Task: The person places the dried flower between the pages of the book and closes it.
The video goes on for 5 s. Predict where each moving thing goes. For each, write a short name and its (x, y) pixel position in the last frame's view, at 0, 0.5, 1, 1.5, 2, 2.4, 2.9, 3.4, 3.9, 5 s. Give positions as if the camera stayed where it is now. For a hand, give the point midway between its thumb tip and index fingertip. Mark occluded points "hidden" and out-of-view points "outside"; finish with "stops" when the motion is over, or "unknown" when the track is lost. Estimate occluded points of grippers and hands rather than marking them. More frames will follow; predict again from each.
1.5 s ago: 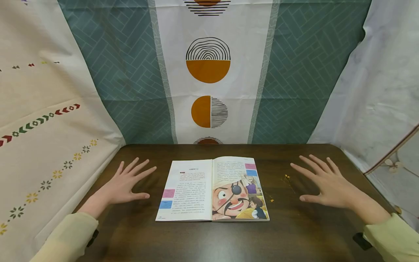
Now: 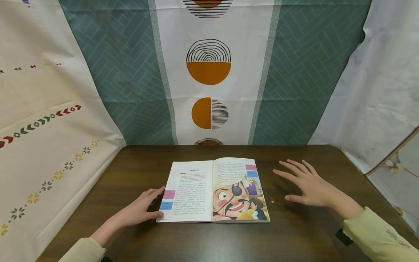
dried yellow flower sprig: (272, 200) (272, 200) (272, 200) (272, 200) (272, 200) (276, 202) (279, 205) (279, 205) (278, 207) (271, 198)
right hand: (279, 185) (274, 185) (267, 188) (267, 192) (267, 192) (271, 194) (275, 194) (274, 195) (274, 195) (280, 192)

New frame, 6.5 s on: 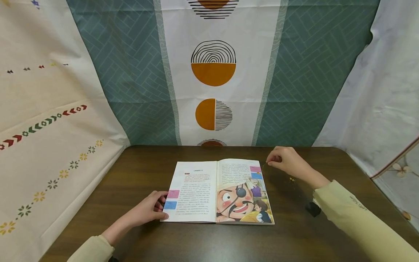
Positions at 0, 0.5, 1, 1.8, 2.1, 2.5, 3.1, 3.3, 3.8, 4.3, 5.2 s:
dried yellow flower sprig: (261, 172) (237, 166) (218, 162) (194, 167) (189, 176) (188, 183) (189, 194) stops
right hand: (266, 164) (244, 159) (224, 155) (200, 160) (195, 169) (192, 177) (190, 183) (189, 184) (190, 182) (205, 172) (231, 192)

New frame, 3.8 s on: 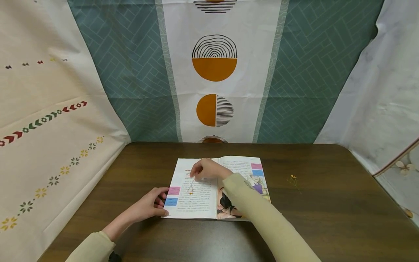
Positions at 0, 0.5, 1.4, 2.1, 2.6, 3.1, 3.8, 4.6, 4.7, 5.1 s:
right hand: (191, 179) (207, 168) (233, 188) (239, 208) (242, 210) stops

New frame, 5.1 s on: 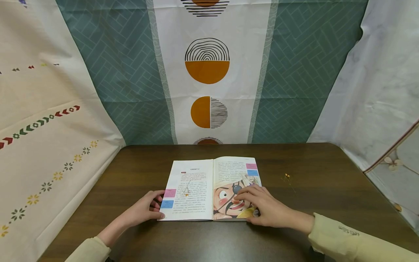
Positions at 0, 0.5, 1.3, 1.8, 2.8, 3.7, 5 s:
right hand: (238, 211) (238, 212) (253, 208) (259, 198) (248, 165) (218, 148) (172, 171)

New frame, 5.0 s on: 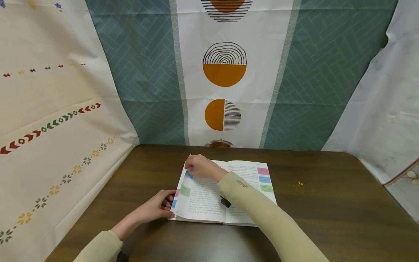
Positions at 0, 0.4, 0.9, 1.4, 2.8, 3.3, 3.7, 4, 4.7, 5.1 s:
right hand: (184, 171) (184, 177) (184, 179) (186, 181) (255, 172) (297, 180) (304, 195) (306, 199) (311, 198) (311, 197)

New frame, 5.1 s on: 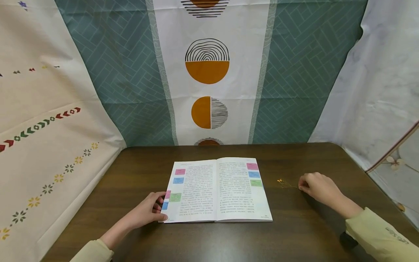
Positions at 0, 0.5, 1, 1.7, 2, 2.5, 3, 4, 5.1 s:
dried yellow flower sprig: (283, 182) (283, 184) (277, 179) (250, 172) (240, 170) (226, 170) (219, 171) (222, 173) (224, 171)
right hand: (299, 189) (299, 188) (295, 181) (267, 172) (253, 170) (240, 169) (232, 168) (231, 170) (236, 168)

